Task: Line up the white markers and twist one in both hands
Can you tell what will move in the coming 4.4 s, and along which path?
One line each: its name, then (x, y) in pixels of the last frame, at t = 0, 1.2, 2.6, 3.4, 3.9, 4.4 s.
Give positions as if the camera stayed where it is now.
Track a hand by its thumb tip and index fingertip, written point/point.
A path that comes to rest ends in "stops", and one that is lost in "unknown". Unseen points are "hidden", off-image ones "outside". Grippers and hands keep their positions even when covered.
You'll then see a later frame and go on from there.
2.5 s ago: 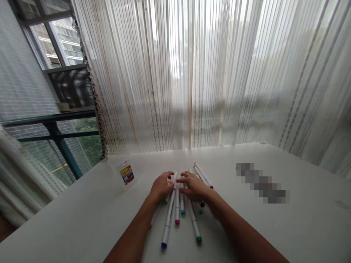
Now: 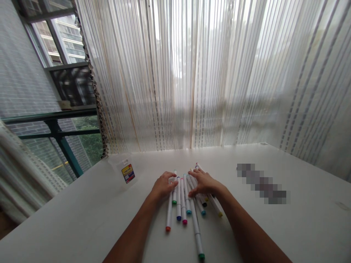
white marker with red ends: (202, 174) (202, 174) (202, 174) (206, 173) (208, 177) (209, 179)
white marker with dark green ends: (196, 226) (192, 197) (191, 194) stops
white marker with teal ends: (196, 195) (199, 199) (200, 204) (198, 202) stops
right hand: (189, 196)/(188, 172) (188, 181)/(189, 171) (194, 177)/(193, 176) (200, 172)/(198, 170) (204, 171)/(202, 171) (206, 172)/(204, 172)

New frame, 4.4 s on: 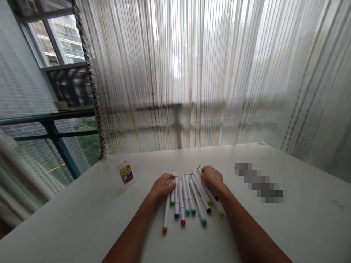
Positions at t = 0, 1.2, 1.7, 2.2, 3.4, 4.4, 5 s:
white marker with red ends: (207, 180) (208, 180) (208, 180) (209, 181) (207, 177) (189, 177) (187, 171)
left hand: (174, 183)/(175, 178) (174, 183)/(174, 178) (174, 183)/(174, 177) (173, 183)/(175, 178) (174, 183)/(174, 177) (174, 181)/(175, 177) (177, 177)/(179, 174)
right hand: (205, 172)/(202, 173) (205, 174)/(202, 172) (205, 174)/(202, 172) (205, 175)/(202, 170) (201, 164)/(200, 169) (200, 163)/(200, 161) (197, 163)/(196, 164)

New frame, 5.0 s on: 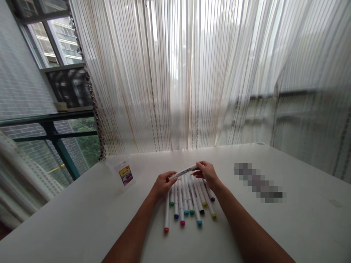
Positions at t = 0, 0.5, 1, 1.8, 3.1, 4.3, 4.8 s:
left hand: (177, 177)/(178, 174) (176, 176)/(177, 174) (175, 175)/(176, 174) (176, 175)/(176, 173) (176, 175)/(177, 175) (175, 174)/(174, 180) (175, 174)/(173, 181)

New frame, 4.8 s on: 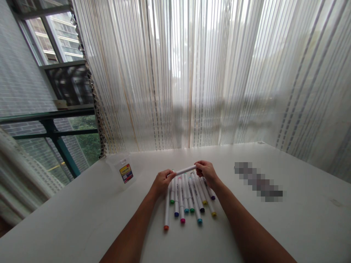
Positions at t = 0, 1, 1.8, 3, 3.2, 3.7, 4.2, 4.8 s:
left hand: (176, 173)/(174, 179) (175, 175)/(178, 172) (175, 174)/(177, 174) (174, 172)/(175, 174) (174, 171)/(175, 174) (174, 171)/(173, 176) (173, 170)/(172, 178) (179, 175)/(179, 181)

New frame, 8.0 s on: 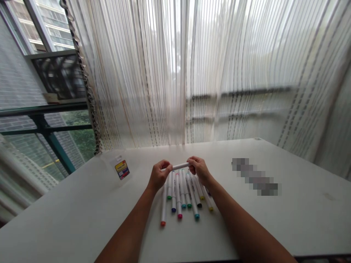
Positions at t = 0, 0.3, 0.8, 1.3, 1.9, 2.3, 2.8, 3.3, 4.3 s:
left hand: (172, 165)/(170, 169) (172, 165)/(170, 169) (170, 162)/(170, 164) (173, 165)/(172, 165) (169, 160)/(170, 156) (172, 163)/(171, 153) (177, 169)/(176, 160) (167, 166)/(160, 172) (166, 166)/(159, 174)

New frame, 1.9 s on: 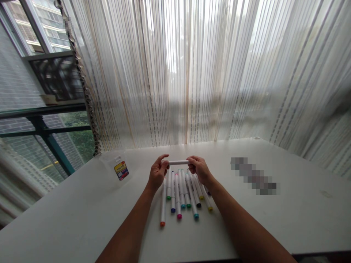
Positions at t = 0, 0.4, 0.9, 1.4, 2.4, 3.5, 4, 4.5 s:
left hand: (168, 160)/(169, 156) (171, 163)/(170, 153) (176, 169)/(175, 160) (166, 166)/(159, 172) (165, 166)/(158, 174) (170, 166)/(170, 163) (167, 163)/(167, 163) (166, 162)/(166, 162)

